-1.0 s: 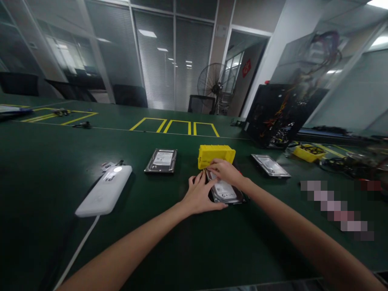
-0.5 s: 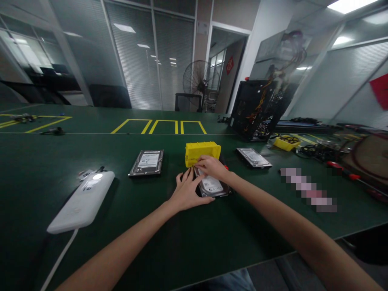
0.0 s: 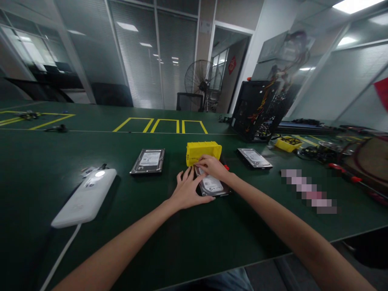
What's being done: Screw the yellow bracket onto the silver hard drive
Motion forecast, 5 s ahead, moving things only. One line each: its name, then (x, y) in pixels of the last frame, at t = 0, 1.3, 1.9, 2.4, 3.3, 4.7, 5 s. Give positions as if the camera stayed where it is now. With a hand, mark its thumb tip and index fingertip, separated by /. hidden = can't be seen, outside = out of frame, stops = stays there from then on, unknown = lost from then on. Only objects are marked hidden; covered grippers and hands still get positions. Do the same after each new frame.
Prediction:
red and black screwdriver: (226, 167) (226, 167) (226, 167) (226, 167) (226, 167) (220, 118) (197, 124)
left hand: (214, 200)/(206, 172) (205, 199)/(205, 176) (205, 198)/(205, 177) (204, 191)/(203, 172) (208, 185)/(202, 169) (199, 165)/(192, 157) (199, 165)/(190, 157)
right hand: (198, 166)/(195, 165) (213, 166)/(213, 156) (212, 164)/(212, 159) (213, 161)/(211, 160) (210, 167)/(213, 155) (216, 116)/(226, 99) (192, 122)/(202, 100)

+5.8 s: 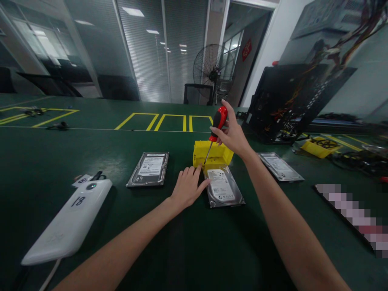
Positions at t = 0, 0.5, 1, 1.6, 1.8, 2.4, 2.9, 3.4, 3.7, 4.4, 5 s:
red and black screwdriver: (215, 132) (215, 132) (214, 133) (212, 134) (211, 134) (211, 134) (209, 134) (211, 135) (211, 138) (215, 139) (215, 141)
right hand: (210, 128)/(224, 101) (209, 128)/(222, 101) (208, 131)/(218, 104) (208, 121)/(209, 108) (205, 121)/(209, 110) (213, 109)/(208, 110) (209, 110)/(204, 108) (207, 112)/(206, 109) (206, 113)/(204, 111) (210, 112)/(207, 108) (208, 116)/(209, 107)

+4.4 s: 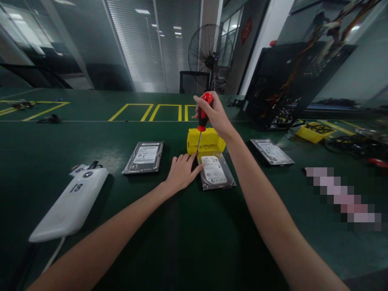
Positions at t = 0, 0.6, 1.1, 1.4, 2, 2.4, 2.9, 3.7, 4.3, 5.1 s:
right hand: (197, 95)/(196, 92) (196, 100)/(198, 92) (200, 97)/(200, 99) (198, 103)/(205, 98) (202, 98)/(206, 101) (204, 98)/(200, 92) (198, 102)/(201, 89) (198, 100)/(199, 90) (199, 101)/(201, 88) (200, 97)/(200, 94)

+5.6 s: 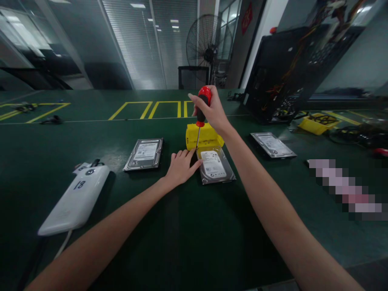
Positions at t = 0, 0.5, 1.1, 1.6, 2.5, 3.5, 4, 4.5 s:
red and black screwdriver: (201, 117) (203, 117) (203, 116) (261, 120) (260, 176) stops
right hand: (191, 94)/(196, 86) (190, 95)/(198, 83) (192, 94)/(198, 87) (247, 99)/(250, 92) (230, 138)/(228, 137) (205, 140)/(204, 140) (208, 142)/(207, 141) (224, 145)/(222, 145)

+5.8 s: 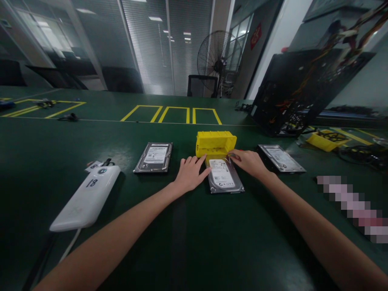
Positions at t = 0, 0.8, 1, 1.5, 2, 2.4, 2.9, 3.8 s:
red and black screwdriver: (269, 190) (269, 190) (269, 190) (269, 190) (269, 190) (269, 190) (262, 181) (252, 166)
right hand: (232, 158)/(229, 155) (234, 157)/(227, 155) (234, 157)/(227, 155) (234, 157)/(227, 155) (234, 157)/(227, 156) (234, 157)/(226, 156) (234, 158)/(227, 156) (238, 161)/(243, 152)

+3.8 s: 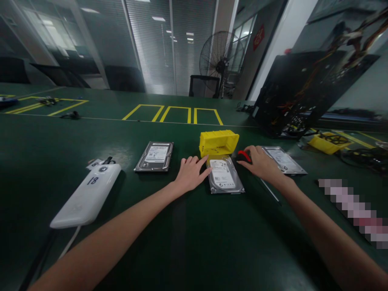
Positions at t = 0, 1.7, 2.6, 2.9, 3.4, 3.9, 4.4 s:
red and black screwdriver: (253, 167) (246, 124) (244, 126) (243, 126) (237, 126) (240, 127) (242, 128)
right hand: (240, 162)/(245, 153) (240, 123)/(258, 99) (237, 125)/(255, 102) (235, 125)/(249, 101) (231, 114)/(238, 102) (236, 113)/(244, 100) (243, 110)/(246, 99)

